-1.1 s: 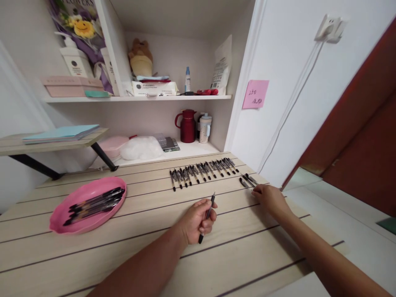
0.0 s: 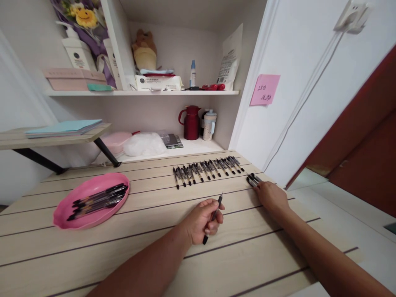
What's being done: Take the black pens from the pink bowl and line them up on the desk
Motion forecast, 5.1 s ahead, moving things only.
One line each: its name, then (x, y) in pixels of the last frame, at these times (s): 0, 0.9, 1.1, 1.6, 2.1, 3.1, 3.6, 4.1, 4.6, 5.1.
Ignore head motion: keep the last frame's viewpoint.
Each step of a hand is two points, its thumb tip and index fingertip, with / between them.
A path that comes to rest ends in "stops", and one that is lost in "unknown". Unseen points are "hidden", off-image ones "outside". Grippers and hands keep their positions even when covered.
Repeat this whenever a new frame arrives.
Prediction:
black pen: (213, 219) (214, 215) (213, 212) (250, 189) (256, 188) (257, 192) stops
black pen: hidden hidden hidden hidden hidden hidden hidden hidden (134, 185) (191, 209)
pen cap: hidden hidden hidden hidden hidden hidden hidden hidden (136, 178) (195, 197)
left hand: (218, 203)/(222, 209) (215, 199)/(216, 201) (212, 197)/(211, 198) (210, 195)/(213, 194) (212, 197)/(216, 196) (213, 198)/(217, 198) (144, 177)/(146, 173) unknown
right hand: (255, 189)/(259, 192) (243, 196)/(248, 206) (218, 219)/(225, 231) (257, 199)/(260, 206) (262, 197)/(267, 203) (237, 209)/(238, 215) (200, 205)/(203, 209) (200, 209)/(206, 214) (189, 199)/(192, 210) (196, 183)/(194, 189)

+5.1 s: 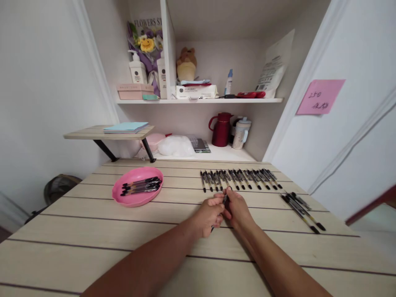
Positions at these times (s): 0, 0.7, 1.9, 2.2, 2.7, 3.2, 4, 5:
pen cap: (226, 200) (278, 196) (285, 202) stops
left hand: (229, 206)/(230, 202) (229, 209)/(232, 203) (230, 210)/(232, 209) (230, 211)/(232, 211) (232, 214)/(227, 212) (230, 207)/(230, 213) stops
right hand: (227, 187)/(223, 194) (276, 202)/(279, 206) (290, 211)/(293, 213) (291, 209)/(293, 211) (233, 196)/(234, 203) (234, 197)/(231, 201) stops

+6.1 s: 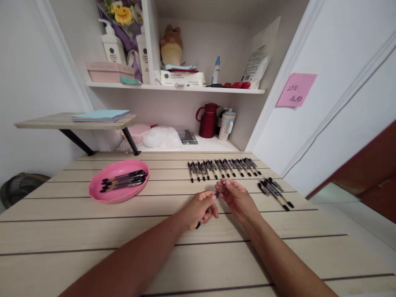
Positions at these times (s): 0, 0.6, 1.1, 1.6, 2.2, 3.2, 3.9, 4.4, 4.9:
black pen: (208, 210) (207, 207) (208, 207) (212, 206) (258, 197) (268, 196) (270, 199) stops
left hand: (217, 195)/(220, 199) (215, 193)/(220, 197) (215, 193)/(221, 198) (215, 192)/(216, 194) (219, 198)/(223, 198) (223, 203)/(224, 203) (221, 196)/(222, 196) (130, 180)/(132, 178) (126, 187)/(121, 185)
right hand: (227, 182)/(224, 182) (272, 199)/(272, 197) (274, 198)/(272, 198) (252, 206)/(252, 212) (266, 208)/(266, 214) (275, 204)/(278, 212) (234, 206)/(235, 212) (208, 201)/(208, 204) (207, 205)/(208, 208)

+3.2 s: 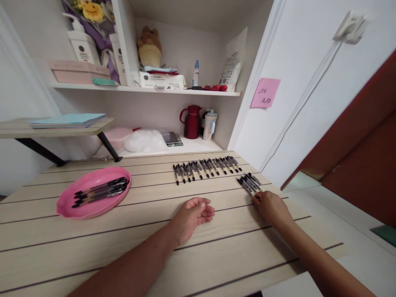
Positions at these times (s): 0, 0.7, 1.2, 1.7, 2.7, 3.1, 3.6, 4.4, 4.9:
pen cap: hidden hidden hidden hidden (209, 193) (226, 181) (235, 184) (237, 184) (238, 186)
left hand: (206, 204)/(208, 203) (203, 197)/(205, 197) (109, 191)/(110, 189) (103, 199)/(98, 197) (209, 201)/(208, 195) (211, 204)/(212, 198) (211, 205)/(213, 199) stops
right hand: (254, 198)/(258, 205) (218, 205)/(219, 210) (193, 203)/(194, 206) (193, 207)/(194, 210) (212, 182)/(204, 188) (228, 173)/(221, 174) (237, 189)/(241, 191) (239, 189)/(242, 192) (212, 188)/(215, 195)

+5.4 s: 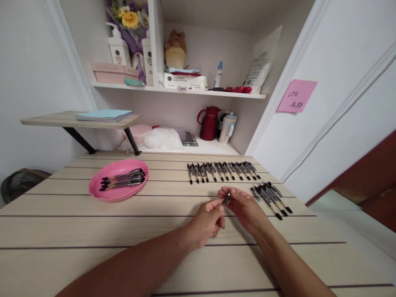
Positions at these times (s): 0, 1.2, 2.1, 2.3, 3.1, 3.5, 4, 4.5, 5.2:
black pen: (220, 210) (220, 210) (220, 211) (221, 211) (221, 211) (221, 210) (219, 206) (261, 202) (261, 203)
left hand: (226, 206)/(228, 202) (226, 206)/(227, 203) (226, 207)/(228, 203) (226, 208)/(229, 203) (227, 208)/(229, 204) (225, 206)/(229, 208) (216, 199)/(220, 198) (218, 200)/(225, 202) (219, 201)/(227, 204)
right hand: (232, 189)/(226, 191) (241, 185)/(237, 183) (265, 205)/(266, 210) (262, 203)/(265, 208) (263, 201)/(267, 207) (257, 200)/(262, 209) (226, 219)/(228, 227) (268, 212)/(271, 219) (286, 215)/(289, 219)

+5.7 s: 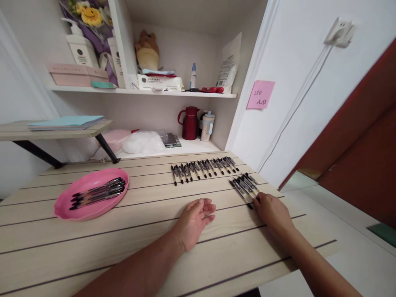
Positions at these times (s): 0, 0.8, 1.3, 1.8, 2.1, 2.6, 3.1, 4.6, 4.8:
black pen: hidden hidden hidden hidden hidden hidden (117, 179) (197, 221) (198, 221)
pen cap: hidden hidden hidden hidden hidden hidden (128, 168) (239, 165) (229, 180)
left hand: (202, 199)/(210, 202) (203, 200)/(209, 202) (202, 200)/(210, 201) (203, 201)/(210, 202) (195, 185)/(196, 184) (98, 197)/(99, 195) (113, 190)/(116, 187) (203, 211)/(206, 204) (203, 210)/(207, 204)
right hand: (256, 201)/(259, 204) (245, 201)/(249, 205) (246, 200)/(249, 203) (241, 202)/(244, 206) (212, 206)/(212, 210) (183, 207)/(183, 212) (180, 207)/(183, 214) (236, 171)/(238, 169) (230, 182)/(231, 181)

